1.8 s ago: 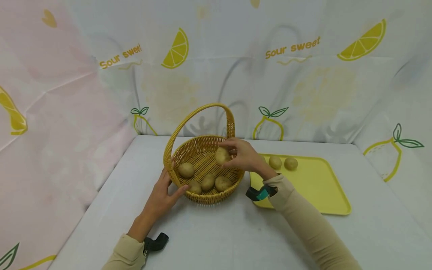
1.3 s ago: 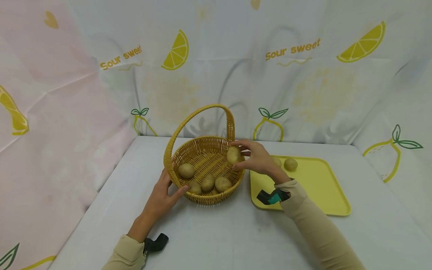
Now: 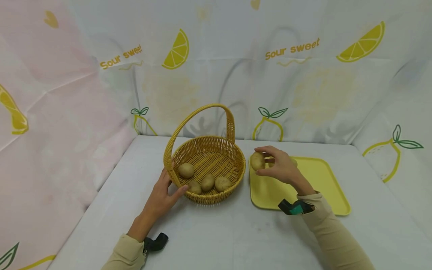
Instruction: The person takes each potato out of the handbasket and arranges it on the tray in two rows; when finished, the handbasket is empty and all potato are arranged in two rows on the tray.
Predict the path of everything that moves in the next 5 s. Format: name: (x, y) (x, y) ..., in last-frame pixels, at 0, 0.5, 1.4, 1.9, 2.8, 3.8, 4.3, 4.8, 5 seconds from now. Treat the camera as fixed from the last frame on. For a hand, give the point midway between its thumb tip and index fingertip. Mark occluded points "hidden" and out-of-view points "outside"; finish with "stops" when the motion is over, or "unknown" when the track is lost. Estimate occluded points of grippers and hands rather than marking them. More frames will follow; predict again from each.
potato: (257, 161) (271, 161) (293, 158) (306, 157) (308, 163) (307, 167) stops
right hand: (252, 161) (265, 161) (288, 157) (302, 154) (304, 160) (303, 166) (303, 166) (302, 151) (289, 146)

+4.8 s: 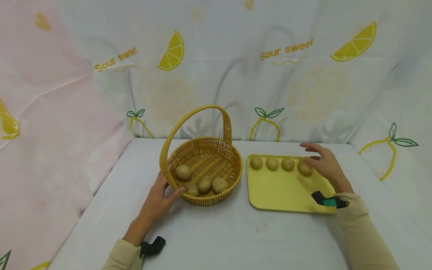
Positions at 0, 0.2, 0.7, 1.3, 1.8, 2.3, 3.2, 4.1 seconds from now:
right hand: (299, 151) (286, 145) (251, 144) (220, 149) (201, 154) (188, 166) (181, 174) (181, 174)

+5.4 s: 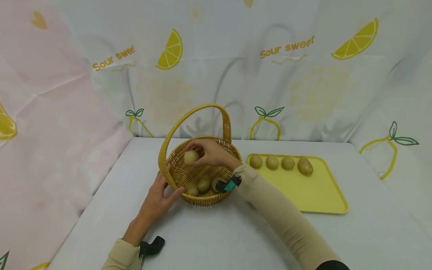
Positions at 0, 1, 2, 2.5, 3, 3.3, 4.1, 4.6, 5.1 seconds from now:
potato: (192, 157) (206, 159) (231, 157) (242, 158) (252, 162) (255, 166) (258, 174) (257, 177) (256, 177)
right hand: (184, 159) (200, 160) (225, 158) (237, 160) (247, 163) (251, 167) (254, 173) (253, 177) (253, 177)

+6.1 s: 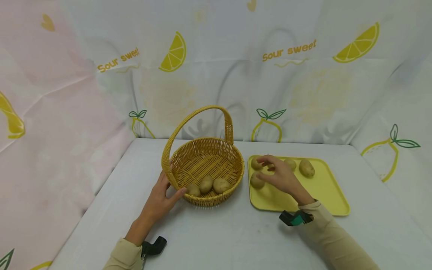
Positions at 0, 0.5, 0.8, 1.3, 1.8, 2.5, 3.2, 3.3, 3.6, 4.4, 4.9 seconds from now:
potato: (206, 184) (206, 184) (206, 184) (206, 184) (206, 184) (205, 180) (207, 174) (207, 172) (204, 167) (207, 159) (210, 159)
right hand: (253, 168) (236, 158) (223, 156) (203, 167) (196, 177) (199, 181) (200, 177) (200, 174) (199, 168) (201, 160) (204, 160)

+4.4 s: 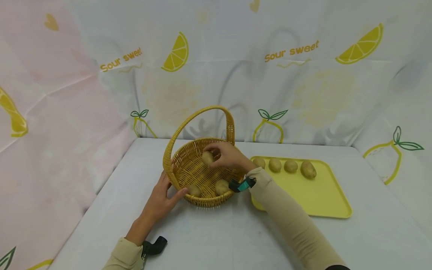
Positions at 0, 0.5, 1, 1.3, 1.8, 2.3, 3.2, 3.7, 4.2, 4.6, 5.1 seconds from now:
potato: (208, 159) (212, 159) (218, 160) (222, 161) (229, 162) (238, 165) (259, 169) (267, 172) (275, 177) (276, 178) (277, 180)
right hand: (202, 160) (205, 161) (212, 162) (216, 162) (223, 164) (233, 166) (253, 170) (262, 173) (269, 177) (271, 178) (273, 178)

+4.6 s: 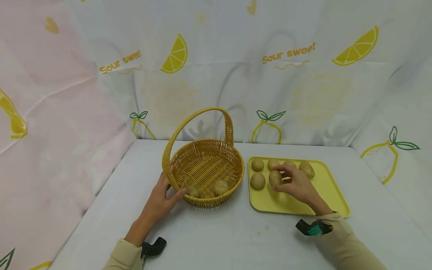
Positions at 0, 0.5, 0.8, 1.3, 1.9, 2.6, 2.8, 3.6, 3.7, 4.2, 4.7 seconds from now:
right hand: (270, 178) (272, 179) (271, 178) (270, 179) (271, 181) (268, 171) (256, 168) (220, 167) (218, 169) (210, 180) (213, 187)

